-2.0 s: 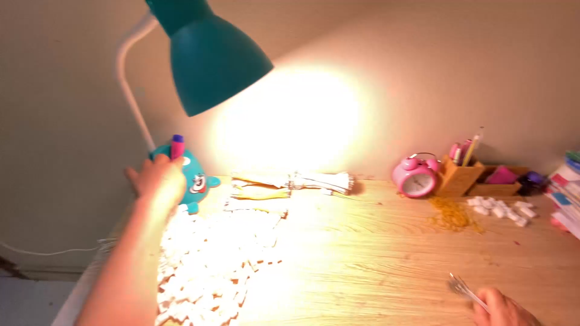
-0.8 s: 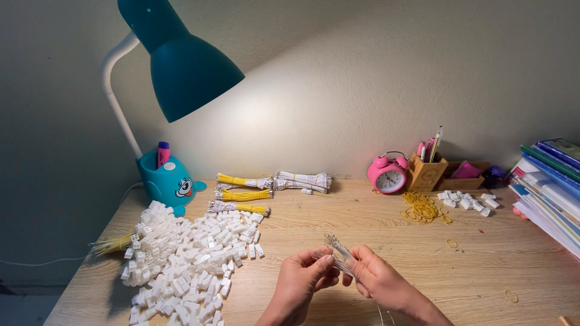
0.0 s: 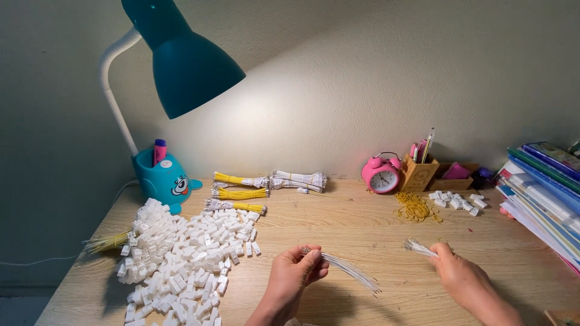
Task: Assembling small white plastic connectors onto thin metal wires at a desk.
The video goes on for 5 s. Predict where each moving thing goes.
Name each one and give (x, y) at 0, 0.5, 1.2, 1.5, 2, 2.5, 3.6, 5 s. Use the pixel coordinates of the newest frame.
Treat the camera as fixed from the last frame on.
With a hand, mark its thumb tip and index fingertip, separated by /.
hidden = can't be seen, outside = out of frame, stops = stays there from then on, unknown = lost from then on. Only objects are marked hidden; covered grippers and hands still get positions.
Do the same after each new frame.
thick bundle of white wires: (431, 254) (430, 279) (440, 277) stops
small bunch of white wires: (335, 261) (334, 260) (311, 241) (311, 237) (315, 242) (317, 236) (321, 233) (319, 239)
white plastic connector: hidden hidden hidden hidden hidden (251, 235) (294, 244) (295, 246)
left hand: (318, 252)/(320, 252) (315, 250)/(317, 248) (303, 246)/(300, 236) (295, 244)/(298, 242) (298, 246)/(300, 251) (253, 246)/(251, 233) (296, 250)/(292, 238) (295, 250)/(297, 239)
right hand: (431, 259)/(437, 258) (420, 266)/(422, 252) (313, 246)/(321, 258) (314, 243)/(315, 255) (311, 249)/(307, 252) (315, 244)/(314, 250) (316, 242)/(313, 246) (316, 246)/(322, 257)

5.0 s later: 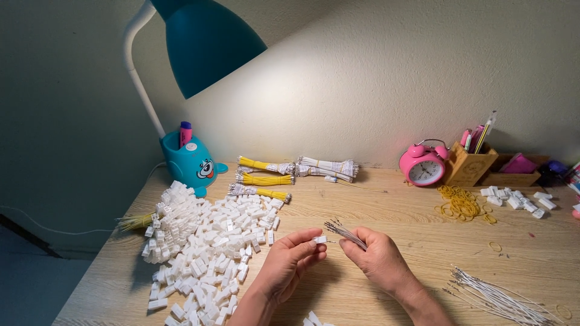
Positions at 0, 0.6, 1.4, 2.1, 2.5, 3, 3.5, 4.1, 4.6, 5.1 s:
small bunch of white wires: (346, 235) (342, 239) (339, 240) (339, 240) (364, 219) (344, 228) (342, 229) (338, 234) (349, 228) (349, 231)
white plastic connector: (319, 240) (326, 247) (327, 247) (328, 246) (331, 260) (322, 313) stops
left hand: (319, 244)/(322, 232) (324, 246)/(327, 240) (324, 246)/(325, 242) (324, 246)/(325, 242) (326, 259)/(332, 255) (296, 249)/(293, 240) (267, 242)/(273, 241) (331, 237)/(332, 243) (324, 233)/(328, 235) (326, 242)/(330, 229)
right hand: (342, 241)/(349, 253) (343, 248)/(345, 257) (339, 249)/(333, 251) (338, 248)/(339, 256) (360, 230)/(354, 233) (347, 236)/(351, 247) (344, 237)/(346, 248) (339, 241)/(346, 254) (345, 237)/(341, 243) (345, 238)/(344, 245)

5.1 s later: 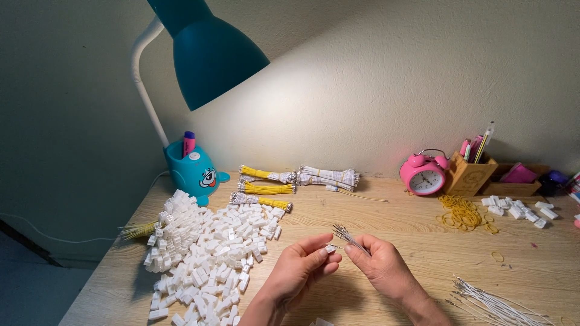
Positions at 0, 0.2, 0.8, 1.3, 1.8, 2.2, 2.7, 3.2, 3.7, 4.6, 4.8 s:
small bunch of white wires: (351, 240) (349, 241) (349, 240) (349, 241) (349, 243) (348, 243) (350, 243) (348, 245) (346, 247) (364, 228) (359, 229)
white plastic connector: (330, 249) (333, 253) (324, 243) (325, 243) (327, 245) (326, 245) (326, 245) (331, 248) (334, 250) (330, 301) (327, 314)
left hand: (327, 251)/(332, 238) (334, 257)/(341, 245) (325, 245)/(320, 234) (319, 241)/(319, 234) (323, 243)/(321, 236) (322, 243)/(321, 237) (320, 243)/(319, 237) (325, 246)/(323, 241) (329, 249)/(324, 245) (330, 304)/(325, 299) (301, 258)/(299, 250)
right hand: (346, 247)/(346, 254) (345, 248)/(342, 254) (347, 249)/(344, 257) (347, 250)/(349, 260) (347, 252)/(355, 265) (347, 253)/(348, 261) (349, 253)/(351, 261) (348, 255)/(355, 265) (346, 257)/(347, 262) (360, 237)/(359, 248) (357, 237)/(354, 242)

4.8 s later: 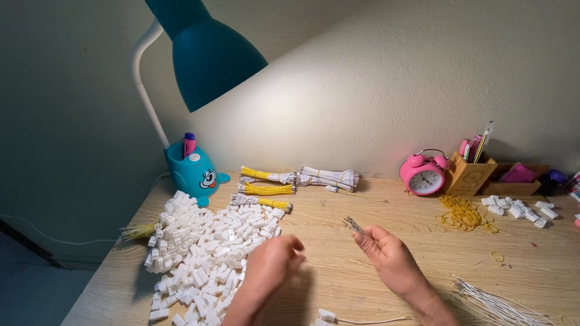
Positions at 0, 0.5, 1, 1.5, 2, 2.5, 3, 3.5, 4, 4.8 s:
small bunch of white wires: (358, 229) (353, 231) (353, 233) (354, 234) (357, 235) (352, 240) (356, 239) (354, 241) (350, 241) (345, 245)
left hand: (301, 259)/(298, 251) (274, 239)/(276, 243) (333, 240)/(338, 234) (334, 238)/(334, 246) (326, 237)/(331, 235) (323, 233)/(324, 237) (322, 232)/(325, 240) (323, 232)/(325, 244) (329, 237)/(330, 245) (329, 240)/(330, 246)
right hand: (357, 238)/(354, 243) (354, 240)/(357, 250) (352, 241)/(348, 248) (351, 242)/(348, 249) (353, 243)/(349, 246) (351, 248)/(360, 260) (349, 248)/(352, 255) (350, 249)/(350, 256) (350, 250)/(358, 265) (348, 254)/(346, 260)

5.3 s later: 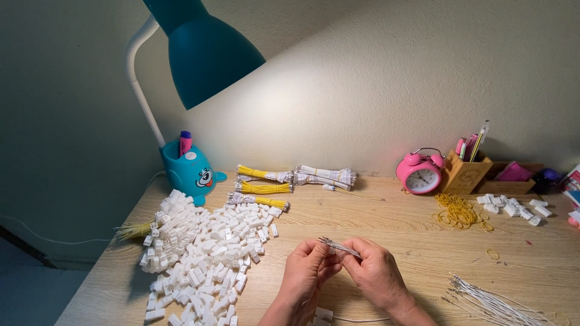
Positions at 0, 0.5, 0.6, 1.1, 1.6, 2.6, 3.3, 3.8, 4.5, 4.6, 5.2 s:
small bunch of white wires: (340, 246) (377, 216) (369, 215) (345, 231) (342, 232) (343, 238) (344, 244) (341, 239) (342, 234) (342, 234) (347, 235)
white plastic connector: (332, 251) (321, 299) (316, 304) stops
left hand: (328, 241)/(327, 249) (339, 282)/(323, 286) (324, 260)/(310, 259) (270, 234)/(272, 238) (322, 241)/(323, 231) (327, 239)/(329, 241) (331, 241)/(329, 248) (331, 241)/(331, 246) (337, 247)/(335, 252) (337, 248)/(336, 250) (335, 246)/(336, 242)
right hand: (340, 252)/(339, 255) (373, 225)/(369, 231) (370, 226)/(370, 234) (347, 242)/(350, 251) (343, 244)/(349, 255) (342, 249)/(339, 251) (342, 251)/(342, 254) stops

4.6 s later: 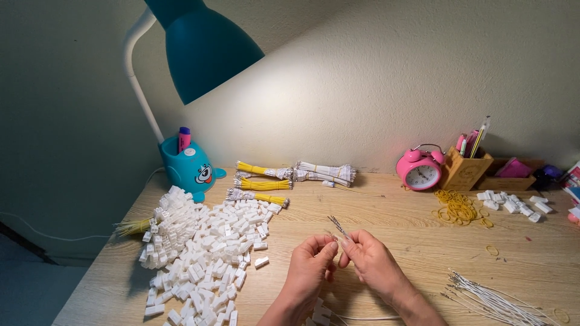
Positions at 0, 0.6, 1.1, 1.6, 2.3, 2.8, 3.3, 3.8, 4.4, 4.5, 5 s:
small bunch of white wires: (342, 230) (347, 231) (349, 233) (350, 232) (348, 238) (347, 236) (345, 236) (343, 237) (337, 242) (336, 243) (367, 216)
left hand: (337, 243)/(336, 246) (334, 241)/(336, 238) (325, 243)/(328, 228) (327, 243)/(326, 226) (327, 247)/(327, 225) (327, 246)/(328, 224) (324, 240)/(323, 222) (325, 241)/(321, 222) (327, 244)/(322, 226) (327, 245)/(323, 226) (332, 283)/(342, 266)
right hand: (342, 240)/(341, 247) (342, 243)/(343, 250) (345, 244)/(342, 245) (347, 242)/(345, 242) (347, 247)/(353, 256) (347, 246)/(349, 253) (348, 249)/(349, 252) (347, 248)/(347, 251) (342, 250)/(341, 250) (341, 250)/(340, 252) (366, 225)/(357, 225)

